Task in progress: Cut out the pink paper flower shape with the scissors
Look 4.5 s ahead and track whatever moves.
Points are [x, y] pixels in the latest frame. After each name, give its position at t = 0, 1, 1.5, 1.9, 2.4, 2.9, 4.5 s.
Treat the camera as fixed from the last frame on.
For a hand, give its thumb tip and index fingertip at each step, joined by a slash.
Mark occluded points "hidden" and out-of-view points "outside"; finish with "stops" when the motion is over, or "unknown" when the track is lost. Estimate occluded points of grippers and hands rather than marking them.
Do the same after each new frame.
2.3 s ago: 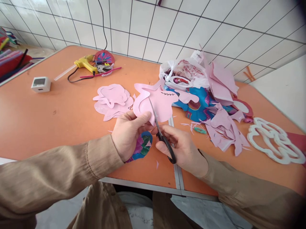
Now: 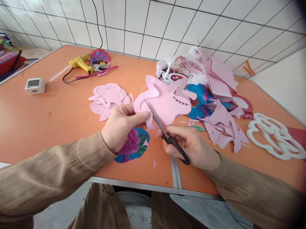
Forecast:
pink paper flower with leaf print: [164, 104] [169, 109] [168, 112] [167, 111] [168, 111] [169, 113] [167, 117]
black-handled scissors: [165, 135] [170, 138] [171, 139] [171, 139] [171, 138] [175, 139] [175, 140]
left hand: [156, 113]/[153, 119] [157, 116]/[150, 121] [152, 121]/[145, 127] [151, 121]/[151, 126] [153, 123]/[154, 124] [152, 123]/[153, 126] [154, 126]/[153, 126]
right hand: [157, 148]/[158, 142] [161, 152]/[162, 145] [166, 156]/[162, 145] [166, 155]/[161, 145] [168, 154]/[163, 145] [171, 154]/[165, 144] [174, 157]/[167, 145]

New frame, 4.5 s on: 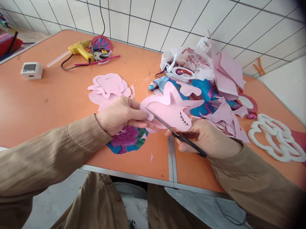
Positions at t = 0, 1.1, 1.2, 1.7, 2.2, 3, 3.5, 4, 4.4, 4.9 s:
right hand: [173, 151]/[166, 139] [174, 151]/[168, 139] [173, 151]/[168, 140] [173, 152]/[169, 141] [174, 151]/[169, 141] [175, 151]/[170, 142] [175, 152]/[171, 144] [176, 153]/[174, 145] [176, 152]/[173, 145] [177, 154]/[172, 145]

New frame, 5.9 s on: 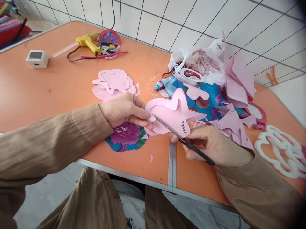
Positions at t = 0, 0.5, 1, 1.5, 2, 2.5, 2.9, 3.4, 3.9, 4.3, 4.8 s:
pink paper flower with leaf print: [172, 114] [170, 106] [165, 88] [161, 85] [162, 80] [162, 77] [165, 76] [167, 77] [161, 83] [159, 88] [162, 86]
black-handled scissors: [182, 139] [184, 138] [186, 139] [172, 144] [170, 137] [172, 135] [173, 139] stops
left hand: [150, 119]/[153, 119] [153, 112]/[152, 113] [144, 97]/[148, 99] [142, 94]/[145, 95] [144, 93]/[143, 94] [144, 93]/[143, 93] [144, 96]/[147, 97] [147, 100]/[149, 101] [151, 99]/[147, 101] [146, 97]/[145, 101] [148, 100]/[145, 106]
right hand: [179, 157]/[171, 147] [185, 155]/[173, 143] [188, 158]/[171, 144] [173, 151]/[169, 150] [180, 141]/[174, 140] [181, 143]/[174, 137] [170, 110]/[165, 103] [147, 96]/[148, 103] [153, 101]/[154, 109] [158, 103]/[160, 114] [158, 104]/[161, 117]

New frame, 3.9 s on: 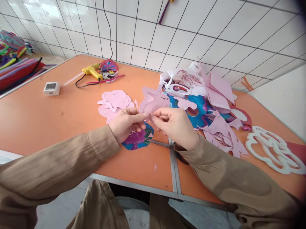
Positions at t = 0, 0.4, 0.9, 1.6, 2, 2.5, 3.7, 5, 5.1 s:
left hand: [149, 114]/[146, 117] [145, 113]/[144, 117] [147, 115]/[145, 120] [147, 116]/[144, 121] [146, 115]/[145, 121] [146, 115]/[147, 117] [143, 112]/[141, 114] stops
right hand: [151, 116]/[152, 123] [155, 118]/[158, 126] [155, 118]/[159, 129] [155, 119]/[155, 126] [154, 119]/[154, 126] [155, 118]/[156, 125] [155, 117]/[155, 125] [183, 144]/[169, 134] [187, 149]/[174, 142]

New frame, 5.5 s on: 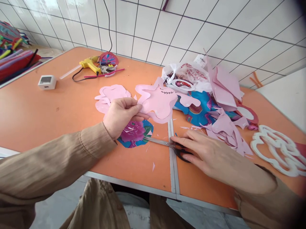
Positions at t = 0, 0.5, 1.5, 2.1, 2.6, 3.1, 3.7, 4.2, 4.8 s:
pink paper flower with leaf print: [157, 101] [158, 101] [157, 102] [158, 104] [158, 103] [159, 93] [163, 95] [169, 99] [169, 99]
black-handled scissors: [172, 146] [174, 155] [177, 135] [175, 134] [176, 133] [176, 132] [173, 131] [174, 130] [175, 130]
left hand: [142, 106]/[141, 109] [142, 106]/[143, 107] [141, 107]/[143, 111] [144, 108]/[144, 115] [143, 107]/[144, 113] [143, 106]/[140, 109] [145, 107]/[144, 111] [147, 107]/[145, 110] [148, 107]/[146, 109]
right hand: [183, 150]/[172, 145] [183, 151]/[172, 150] [181, 143]/[172, 137] [183, 142]/[177, 145] unknown

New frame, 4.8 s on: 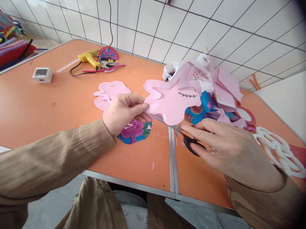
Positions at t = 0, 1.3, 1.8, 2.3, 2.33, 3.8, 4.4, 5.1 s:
pink paper flower with leaf print: [173, 97] [174, 97] [174, 95] [173, 94] [172, 94] [165, 89] stops
right hand: [193, 133]/[179, 130] [194, 131]/[182, 126] [193, 132]/[182, 129] [187, 135]/[176, 128] stops

